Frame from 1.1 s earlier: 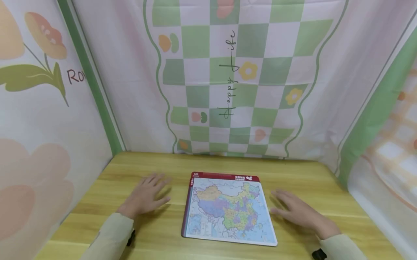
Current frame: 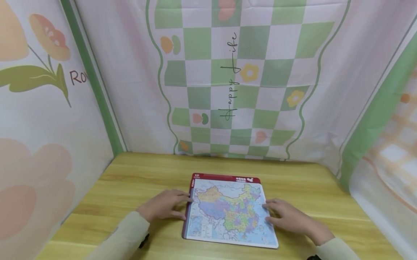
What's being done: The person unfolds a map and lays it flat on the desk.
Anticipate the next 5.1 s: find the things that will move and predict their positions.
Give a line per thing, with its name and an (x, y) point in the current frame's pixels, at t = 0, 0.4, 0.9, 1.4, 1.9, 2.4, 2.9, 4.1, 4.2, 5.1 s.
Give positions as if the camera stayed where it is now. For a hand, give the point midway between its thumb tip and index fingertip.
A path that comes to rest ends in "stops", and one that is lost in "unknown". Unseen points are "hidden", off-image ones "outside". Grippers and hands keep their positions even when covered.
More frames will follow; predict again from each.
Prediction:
left hand: (199, 210) (200, 214) (201, 217) (204, 221) (209, 224) (214, 227) (216, 228) (205, 207) (204, 205) (201, 202)
right hand: (272, 213) (271, 211) (269, 204) (266, 197) (263, 191) (258, 186) (255, 183) (264, 199) (266, 200) (270, 205)

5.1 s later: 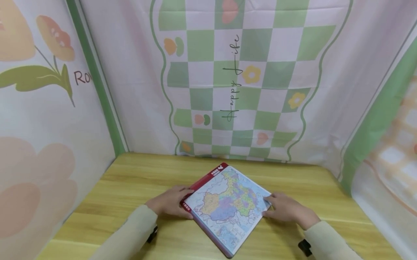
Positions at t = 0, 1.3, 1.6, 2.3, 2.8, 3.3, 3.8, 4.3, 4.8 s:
left hand: (202, 203) (201, 207) (201, 209) (202, 215) (202, 216) (201, 210) (201, 195) stops
right hand: (271, 206) (267, 197) (266, 194) (262, 189) (260, 187) (262, 191) (264, 199) (265, 203) (265, 204)

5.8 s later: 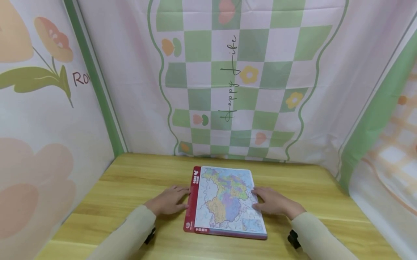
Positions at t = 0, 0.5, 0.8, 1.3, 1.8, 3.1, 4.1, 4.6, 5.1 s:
left hand: (199, 198) (201, 195) (199, 191) (197, 190) (198, 190) (198, 189) (198, 190) (194, 189) (189, 189)
right hand: (260, 198) (260, 197) (262, 195) (263, 195) (263, 194) (264, 191) (266, 185) (271, 183) (277, 181)

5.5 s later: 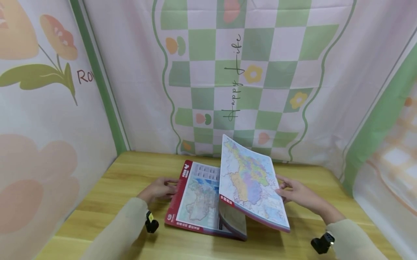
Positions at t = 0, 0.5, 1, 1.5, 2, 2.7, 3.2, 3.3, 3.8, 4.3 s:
left hand: (186, 186) (179, 184) (173, 182) (165, 179) (158, 178) (148, 176) (142, 175) (143, 176) (142, 178) (141, 182)
right hand: (284, 182) (290, 182) (296, 184) (303, 186) (308, 189) (317, 192) (322, 196) (325, 193) (326, 197) (324, 199)

